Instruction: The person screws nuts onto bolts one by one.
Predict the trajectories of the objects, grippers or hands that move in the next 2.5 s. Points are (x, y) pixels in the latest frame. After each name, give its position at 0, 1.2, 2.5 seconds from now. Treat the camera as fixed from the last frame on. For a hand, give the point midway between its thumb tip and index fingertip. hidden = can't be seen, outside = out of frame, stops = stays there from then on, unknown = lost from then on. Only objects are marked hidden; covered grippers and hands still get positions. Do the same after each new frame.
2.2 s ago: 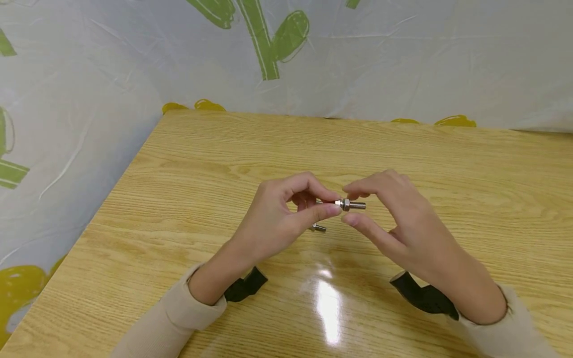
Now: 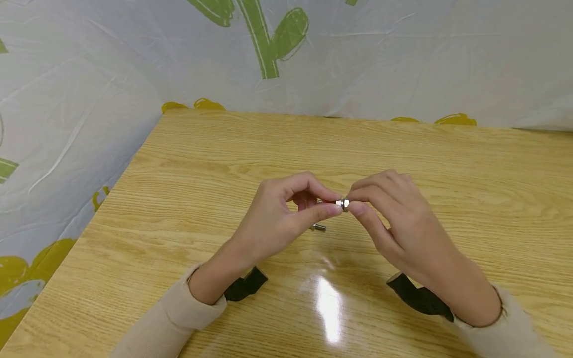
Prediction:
silver hex bolt: (348, 205) (351, 205) (337, 199)
silver hex nut: (346, 205) (345, 205) (331, 198)
left hand: (348, 209) (348, 209) (337, 202)

